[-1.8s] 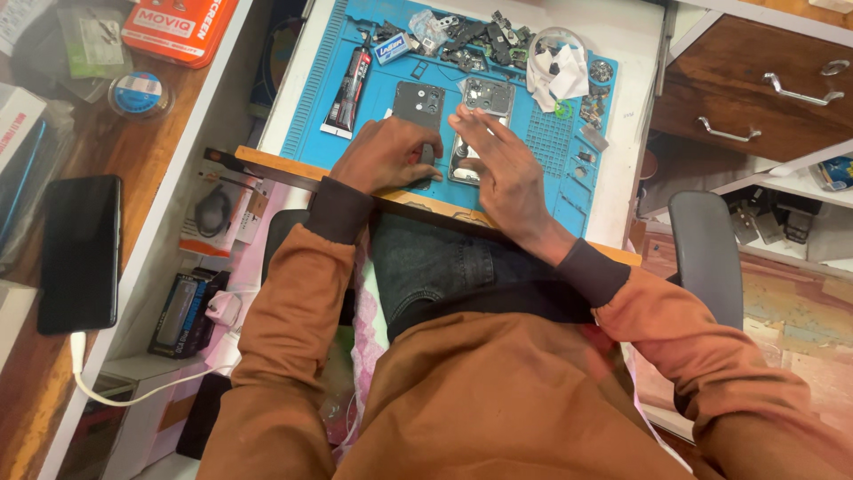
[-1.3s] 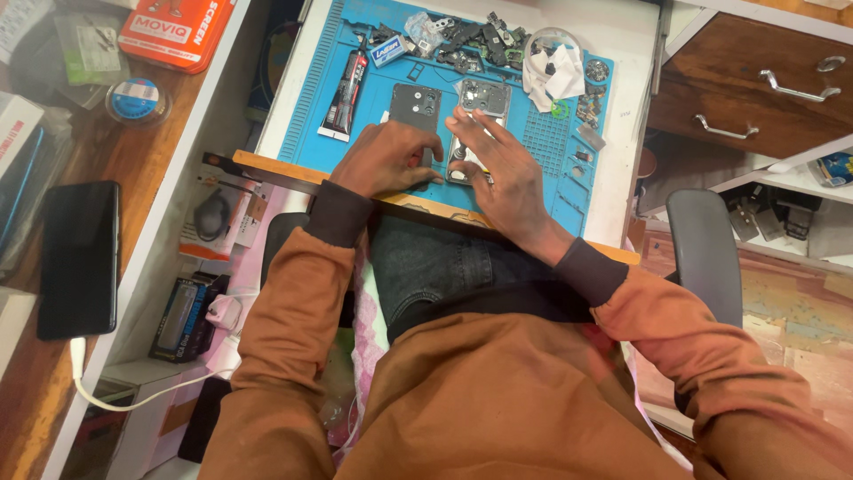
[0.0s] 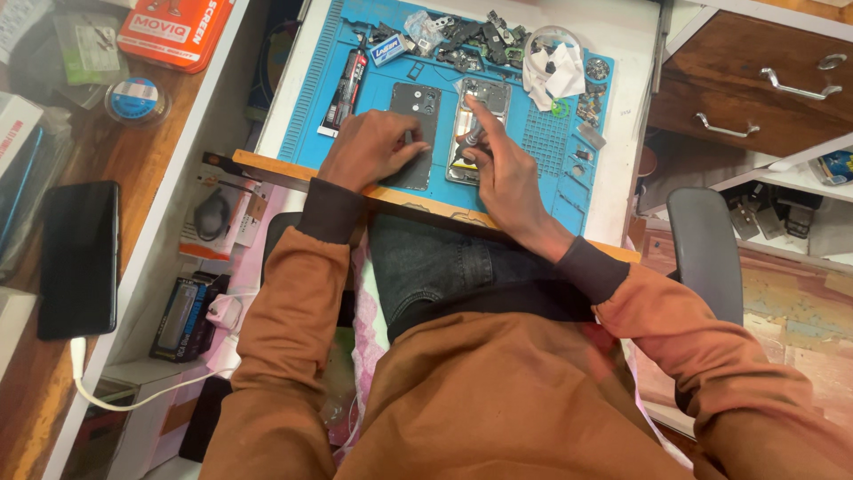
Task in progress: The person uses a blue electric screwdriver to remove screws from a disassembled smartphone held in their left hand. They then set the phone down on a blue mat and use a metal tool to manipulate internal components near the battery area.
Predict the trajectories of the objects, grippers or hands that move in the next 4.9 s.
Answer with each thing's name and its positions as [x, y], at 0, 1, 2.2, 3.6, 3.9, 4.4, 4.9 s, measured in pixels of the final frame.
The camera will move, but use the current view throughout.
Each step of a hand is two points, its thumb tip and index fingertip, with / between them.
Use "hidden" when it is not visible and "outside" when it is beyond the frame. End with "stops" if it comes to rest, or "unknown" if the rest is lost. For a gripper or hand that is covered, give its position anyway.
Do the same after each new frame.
silver screwdriver with green cap: [472, 133] hidden hidden [457, 141] [463, 139] [547, 119] [533, 127]
left hand: [425, 149]/[414, 137] [439, 180]/[437, 157] [439, 177]/[442, 155] [442, 175]/[442, 159] [448, 168]/[444, 156] [426, 142]/[402, 137] [425, 133]/[405, 128]
right hand: [477, 152]/[476, 97] [480, 151]/[458, 105] [490, 153]/[460, 109] [457, 158]/[455, 106] [459, 153]/[466, 102] [539, 118]/[542, 83] [513, 134]/[528, 109]

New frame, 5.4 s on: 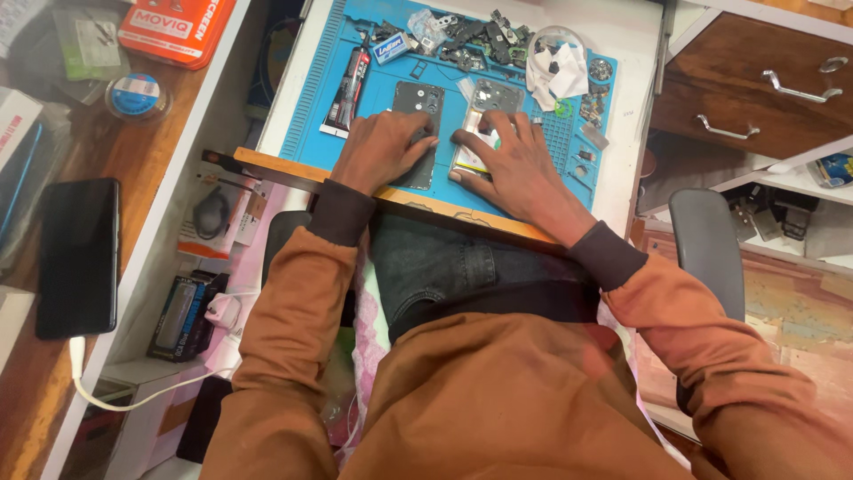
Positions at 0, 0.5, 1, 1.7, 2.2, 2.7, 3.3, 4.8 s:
opened smartphone with exposed battery: [486, 133] [509, 147] [509, 147] [509, 147] [509, 147] [509, 147] [505, 152] [490, 135]
small clear plastic piece: [467, 88] [467, 88] [531, 104] [607, 122] [595, 131] [592, 131] hidden [588, 129]
left hand: [437, 142]/[423, 130] [437, 142]/[424, 130] [439, 139]/[423, 130] [436, 138]/[421, 134] [441, 141]/[422, 138] [440, 142]/[424, 137] [490, 208]/[482, 172] [492, 151]/[490, 111]
right hand: [456, 175]/[458, 137] [471, 119]/[487, 100] [465, 91]/[478, 80] [618, 123]/[620, 116] [602, 128]/[607, 117] [602, 129]/[608, 117] [524, 121]/[525, 97] [586, 78]/[573, 49]

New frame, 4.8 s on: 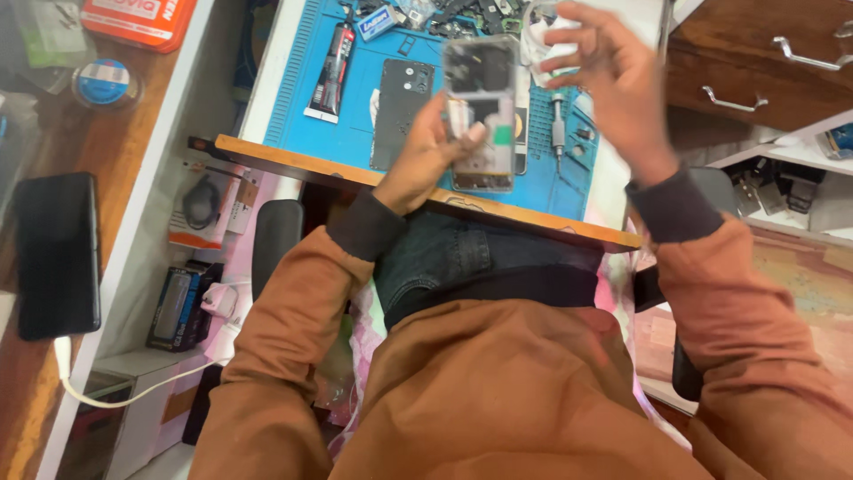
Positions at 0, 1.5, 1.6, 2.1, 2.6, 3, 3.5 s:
opened smartphone with exposed battery: [481, 115] [445, 104] [451, 116] [454, 132] [428, 121] [440, 119] [447, 118]
small flat black phone part: hidden [556, 78] [552, 86] [536, 95] [511, 102] [509, 101] [517, 113]
left hand: [483, 132]/[481, 89] [444, 93]/[450, 76] [449, 99]/[466, 90] [454, 95]/[475, 90] [380, 77]/[401, 48] [419, 83]/[398, 45] [505, 154]/[435, 52]
right hand: [581, 50]/[567, 17] [564, 79]/[557, 86] [572, 68]/[561, 80] [543, 91]/[524, 76] [519, 114]/[505, 100] [516, 113]/[507, 102] [525, 124]/[524, 106]

